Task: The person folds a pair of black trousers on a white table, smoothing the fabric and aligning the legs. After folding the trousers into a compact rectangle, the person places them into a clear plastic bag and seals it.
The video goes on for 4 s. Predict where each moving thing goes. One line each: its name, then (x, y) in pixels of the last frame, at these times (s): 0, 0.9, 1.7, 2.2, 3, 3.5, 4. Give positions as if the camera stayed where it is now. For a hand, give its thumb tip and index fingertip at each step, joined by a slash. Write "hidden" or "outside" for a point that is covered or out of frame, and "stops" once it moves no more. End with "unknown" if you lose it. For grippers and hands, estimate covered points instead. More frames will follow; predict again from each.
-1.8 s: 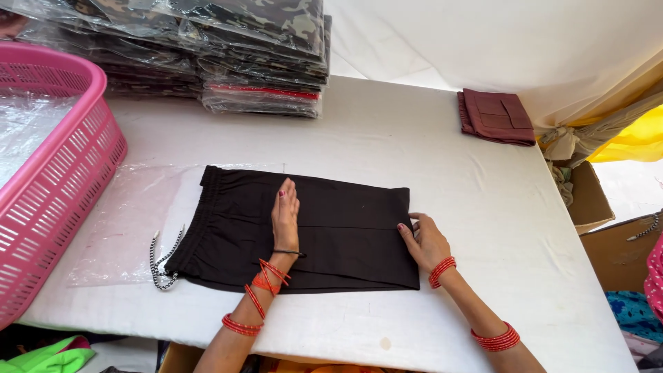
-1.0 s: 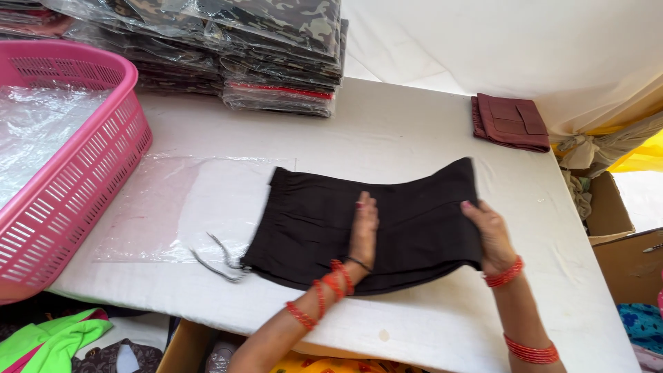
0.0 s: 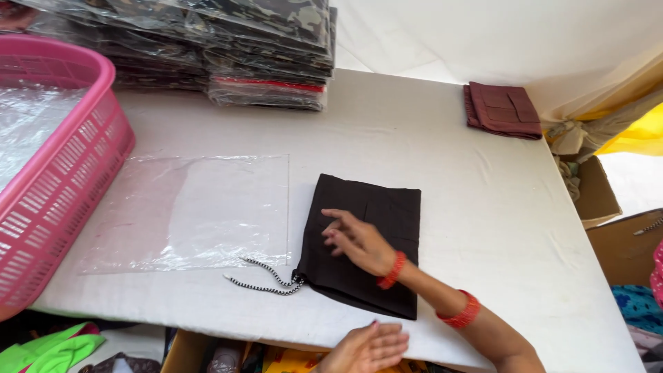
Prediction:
black trousers: (365, 245) (360, 239) (359, 246) (363, 244) (388, 234) (394, 223) (397, 216)
left hand: (375, 321)/(399, 329) (343, 255)/(339, 223) (336, 194)/(324, 171) (326, 226)/(314, 194) (350, 269)/(348, 227) (390, 275)/(390, 248) (414, 269)/(413, 253)
right hand: (336, 230)/(330, 209) (366, 345)/(349, 303) (397, 207)/(412, 184) (409, 244)/(424, 216) (427, 230)/(416, 206) (437, 225)/(441, 200) (460, 229)/(443, 218)

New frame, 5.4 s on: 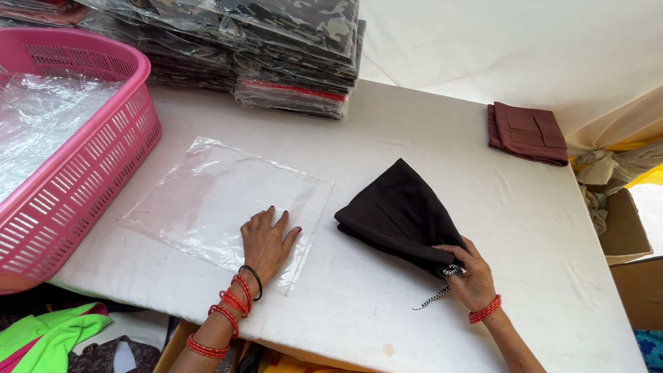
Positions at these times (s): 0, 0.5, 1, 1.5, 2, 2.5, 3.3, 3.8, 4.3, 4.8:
black trousers: (402, 218) (427, 226) (401, 218) (391, 245) (399, 252) (403, 255) (387, 268) (396, 255) (397, 257) (360, 248)
clear plastic bag: (230, 210) (264, 203) (293, 198) (281, 191) (295, 178) (293, 194) (313, 183) (314, 169) (309, 178) (286, 173)
left hand: (297, 231)/(284, 215) (314, 231)/(325, 222) (350, 252)/(354, 238) (334, 235)/(346, 205) (338, 234)/(366, 205) (350, 229)/(364, 197) (355, 223)/(381, 181) (356, 227)/(383, 191) (342, 234)/(369, 203) (340, 220)/(353, 189)
right hand: (449, 270)/(436, 247) (474, 257)/(470, 238) (470, 253)/(459, 243) (436, 288)/(430, 273) (446, 287)/(440, 270) (440, 300)/(436, 278) (420, 305)/(412, 288) (438, 285)/(432, 268) (440, 298)/(431, 276) (390, 282)/(383, 260)

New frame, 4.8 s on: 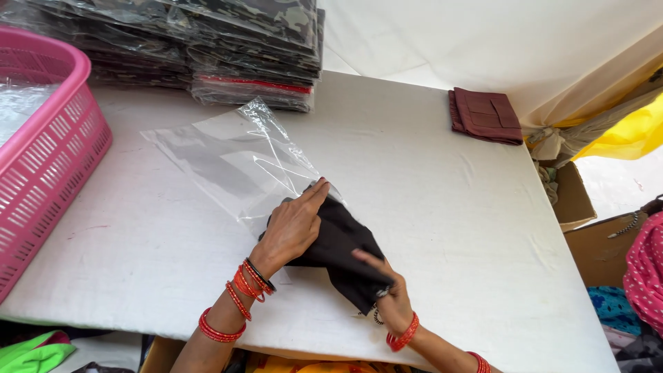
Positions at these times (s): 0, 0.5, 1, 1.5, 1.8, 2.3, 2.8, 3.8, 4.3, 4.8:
black trousers: (334, 243) (346, 225) (354, 226) (340, 232) (323, 210) (281, 179) (292, 194) (332, 205) (325, 205) (323, 205)
clear plastic bag: (249, 174) (258, 170) (289, 187) (280, 183) (279, 189) (285, 192) (295, 207) (332, 218) stops
left hand: (311, 217)/(321, 184) (308, 233)/(323, 201) (310, 234)/(338, 193) (312, 252)/(345, 206) (335, 219)/(352, 197) (336, 239)/(355, 207) (341, 250)/(365, 217) (390, 275)/(408, 260) (391, 279)/(405, 267) (388, 284)/(404, 271)
right hand: (367, 274)/(358, 253) (384, 255)/(372, 242) (391, 252)/(380, 239) (365, 278)/(357, 258) (354, 255)/(345, 235) (320, 226)/(317, 198) (362, 219)/(345, 197) (284, 225)/(277, 190) (276, 221)/(269, 186) (281, 207)/(272, 181)

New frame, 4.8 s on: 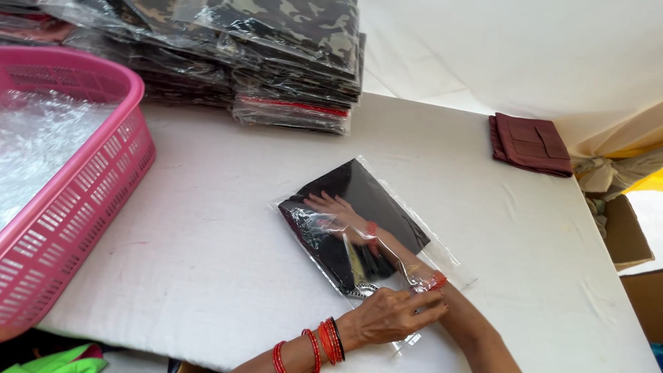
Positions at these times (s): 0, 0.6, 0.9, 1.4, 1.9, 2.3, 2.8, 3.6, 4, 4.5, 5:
black trousers: (354, 226) (346, 219) (349, 224) (350, 221) (350, 221) (352, 225) (350, 220) (371, 228) (369, 228) (370, 229) (373, 216)
clear plastic bag: (368, 243) (361, 239) (363, 242) (366, 242) (365, 243) (365, 245) (361, 238) (380, 256) (379, 256) (376, 250) (377, 221)
left hand: (423, 319)/(442, 307) (404, 309)/(448, 293) (390, 279)/(416, 253) (397, 275)/(408, 254) (399, 279)/(409, 259) (405, 303)/(421, 282) (403, 372)/(399, 334) (329, 284)/(310, 251) (336, 295)/(302, 255) (318, 296)/(302, 245) (309, 249)/(320, 228)
right hand: (315, 226)/(307, 199) (354, 212)/(350, 189) (392, 288)/(391, 254) (397, 276)/(405, 264) (402, 267)/(400, 251) (403, 273)/(389, 244) (445, 236)/(449, 220) (442, 275)/(439, 256) (441, 280)/(438, 257) (450, 276)/(449, 256) (459, 257)/(454, 236)

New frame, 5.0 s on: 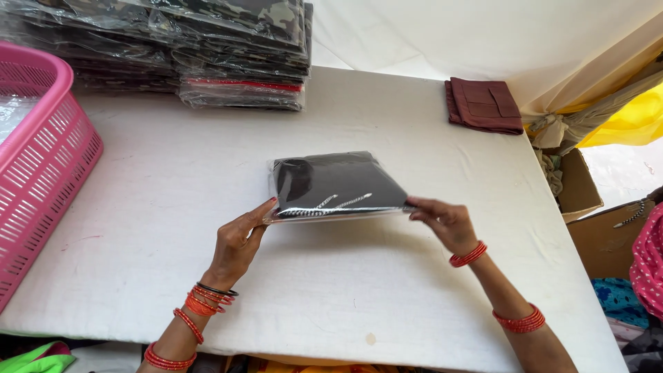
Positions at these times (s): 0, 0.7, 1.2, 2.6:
black trousers: (334, 186) (318, 219) (311, 232) (364, 198)
clear plastic bag: (334, 190) (316, 218) (309, 234) (364, 198)
left hand: (269, 224)/(275, 201) (227, 193)/(241, 180) (305, 238)/(289, 202) (319, 216)/(317, 187)
right hand: (416, 217)/(410, 197) (286, 310)/(283, 299) (330, 226)/(329, 189) (407, 254)/(414, 211)

